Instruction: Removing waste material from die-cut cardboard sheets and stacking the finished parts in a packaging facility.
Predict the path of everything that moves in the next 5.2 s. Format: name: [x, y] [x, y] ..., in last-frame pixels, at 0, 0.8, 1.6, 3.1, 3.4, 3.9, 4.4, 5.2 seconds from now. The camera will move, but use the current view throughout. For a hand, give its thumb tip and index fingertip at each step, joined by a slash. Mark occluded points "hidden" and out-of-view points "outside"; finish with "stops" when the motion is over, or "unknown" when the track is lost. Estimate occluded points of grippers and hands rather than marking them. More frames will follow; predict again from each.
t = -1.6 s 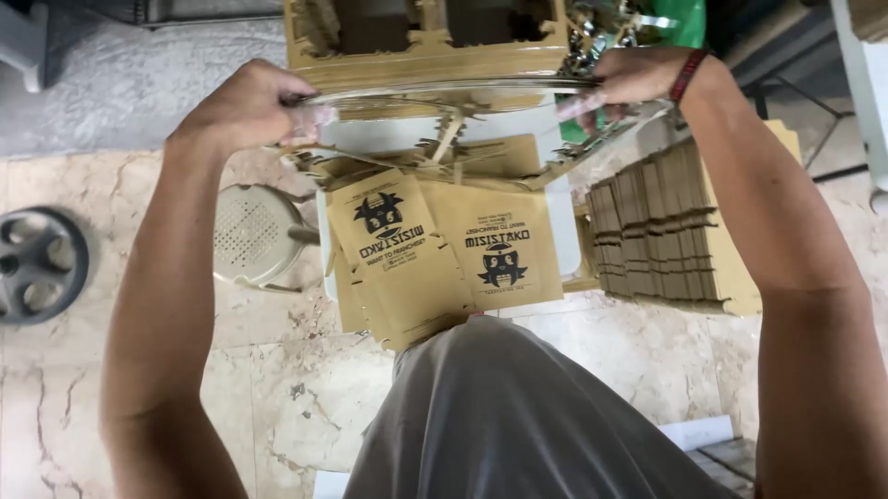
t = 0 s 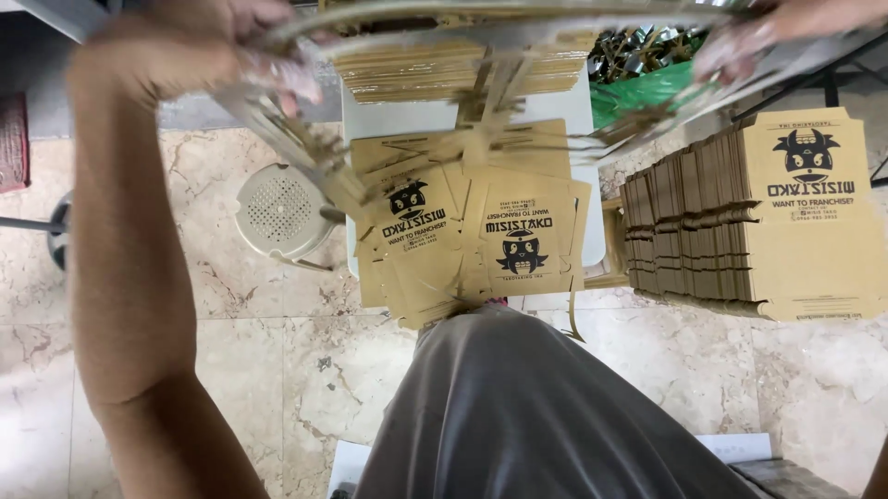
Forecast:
cardboard waste frames: [493, 69] [500, 183] [496, 200] [516, 153] [516, 155] [499, 166] [472, 112] [457, 125]
left hand: [296, 94]/[317, 66] [358, 203]/[365, 215] [344, 199]/[346, 219] [340, 170]/[330, 186] [328, 151]/[315, 177] [328, 167]/[321, 174] [311, 128]/[309, 128] [288, 143]/[285, 138]
right hand: [675, 68]/[732, 90] [670, 185]/[664, 173] [665, 178]/[683, 199] [709, 149]/[720, 177] [701, 135]/[729, 194] [703, 166]/[705, 197] [680, 113]/[657, 106] [660, 98]/[645, 140]

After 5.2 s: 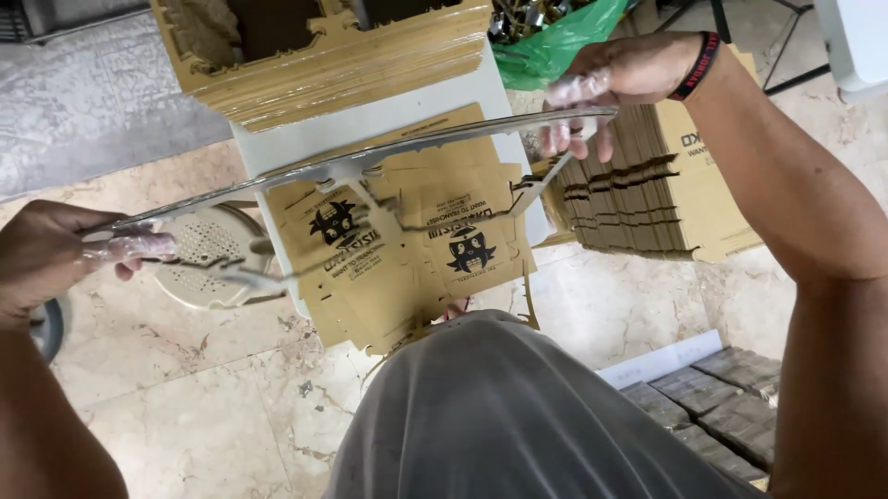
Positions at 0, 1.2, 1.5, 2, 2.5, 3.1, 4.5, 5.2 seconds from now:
cardboard waste frames: [354, 177] [346, 191] [358, 209] [361, 161] [395, 226] stops
left hand: [164, 241]/[160, 232] [101, 276]/[111, 276] [97, 270]/[121, 256] [164, 186]/[141, 207] [335, 365]/[333, 353] [318, 307]/[294, 283] [286, 304]/[288, 259] [286, 294]/[295, 264]
right hand: [556, 109]/[552, 148] [638, 117]/[588, 124] [644, 159]/[604, 157] [553, 86]/[562, 93] [520, 266]/[526, 256] [518, 274]/[517, 263] [500, 195]/[495, 168] [497, 197]/[475, 180]

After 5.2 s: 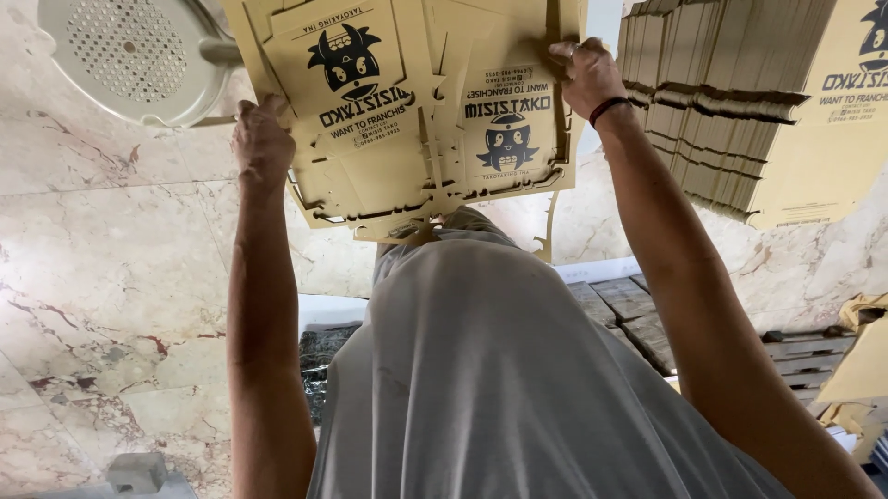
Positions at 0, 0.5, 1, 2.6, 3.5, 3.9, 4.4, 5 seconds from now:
cardboard waste frames: [426, 86] [430, 84] [439, 84] outside outside stops
foil-backed cardboard scrap strip: [549, 229] [549, 229] [549, 229] [549, 229] [549, 229] [549, 229] [554, 230] [496, 98]
left hand: [268, 143]/[282, 102] [271, 128]/[284, 105] [270, 94]/[266, 96] outside outside [357, 206]/[343, 217] [408, 232]/[414, 229] [396, 10]/[399, 1]
right hand: [573, 83]/[553, 49] [580, 77]/[558, 57] [607, 76]/[583, 53] outside outside [574, 133]/[619, 114] [596, 178]/[592, 184] [522, 193]/[516, 180]

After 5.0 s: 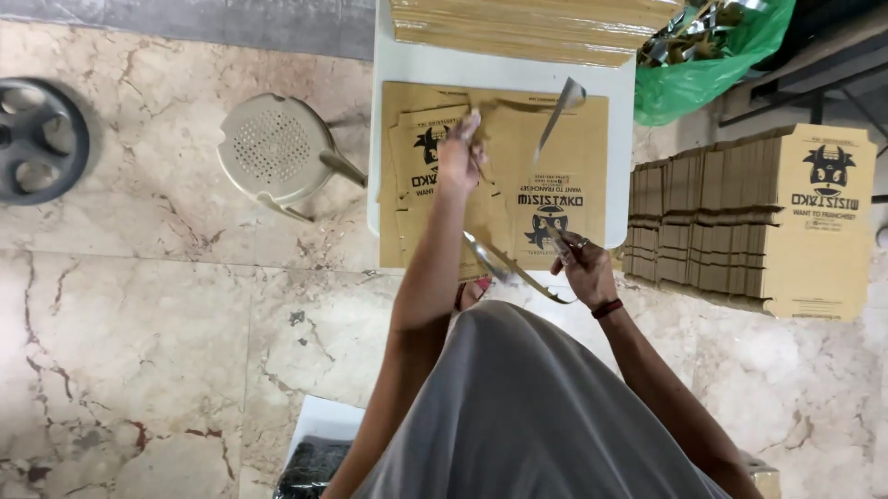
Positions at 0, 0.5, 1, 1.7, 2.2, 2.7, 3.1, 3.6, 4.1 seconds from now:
foil-backed cardboard scrap strip: [534, 194] [557, 138] [504, 247] [578, 273] [644, 187] [586, 187] [581, 177] [594, 209] [568, 196]
left hand: [480, 119]/[480, 118] [517, 216]/[526, 215] [483, 228]/[495, 219] [650, 275]/[663, 207] [673, 207]/[670, 187] [549, 201]/[563, 192] [564, 246]/[559, 210] [558, 298]/[552, 222] [482, 202]/[518, 194]
right hand: [559, 243]/[554, 236] [532, 171]/[526, 165] [498, 221]/[518, 248] [595, 284]/[603, 283] [654, 179]/[658, 180] [592, 234]/[584, 204] [562, 229]/[560, 238] [575, 213]/[573, 210] [573, 186]/[565, 210]

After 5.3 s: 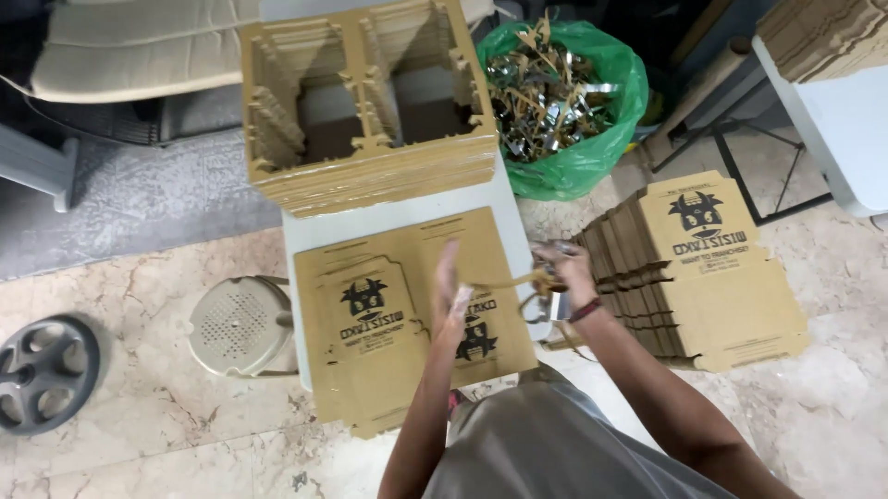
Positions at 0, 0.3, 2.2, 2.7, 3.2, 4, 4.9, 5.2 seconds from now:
foil-backed cardboard scrap strip: [544, 288] [545, 260] hidden hidden hidden hidden hidden hidden
bunch of printed box blanks: [375, 340] [375, 340] [375, 340] [370, 352] [367, 359] [324, 375] [590, 315] [773, 269]
left hand: [468, 289]/[450, 253] [512, 230]/[546, 232] [340, 391]/[311, 381] [346, 363]/[333, 341] [338, 312]/[331, 276] [242, 369]/[248, 352] [514, 241]/[518, 217] [692, 170]/[713, 149]
right hand: [530, 249]/[542, 249] [543, 225]/[536, 214] unknown

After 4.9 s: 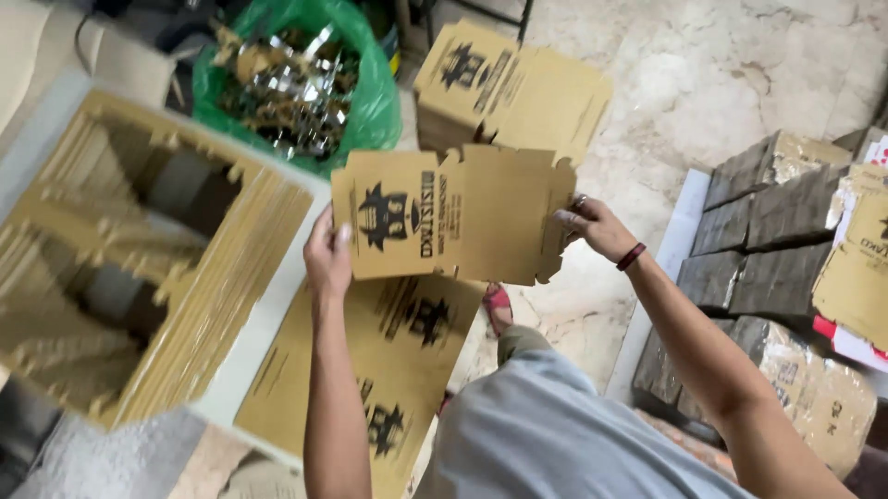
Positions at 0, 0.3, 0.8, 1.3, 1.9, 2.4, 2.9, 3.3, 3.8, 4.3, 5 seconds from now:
bunch of printed box blanks: [451, 215] [520, 55] [506, 92] [500, 100] stops
large printed cardboard sheet: [368, 374] [368, 374] [368, 374] [368, 374] [368, 374] [368, 374] [368, 374] [368, 374] [368, 374] [368, 374] [349, 355]
left hand: [347, 225]/[332, 204] [407, 40]/[404, 10] [413, 126]/[407, 86] [441, 222]/[427, 191] [465, 313]/[474, 280] [460, 328]/[464, 308] [464, 316]/[466, 304] [464, 315]/[465, 306] [460, 315]/[461, 311] [357, 410]/[327, 406] outside
right hand: [552, 213]/[548, 213] [616, 91]/[617, 96] [593, 75]/[597, 76] [667, 197]/[670, 201] outside outside outside outside outside [478, 348]/[485, 335] [472, 296]/[478, 288]

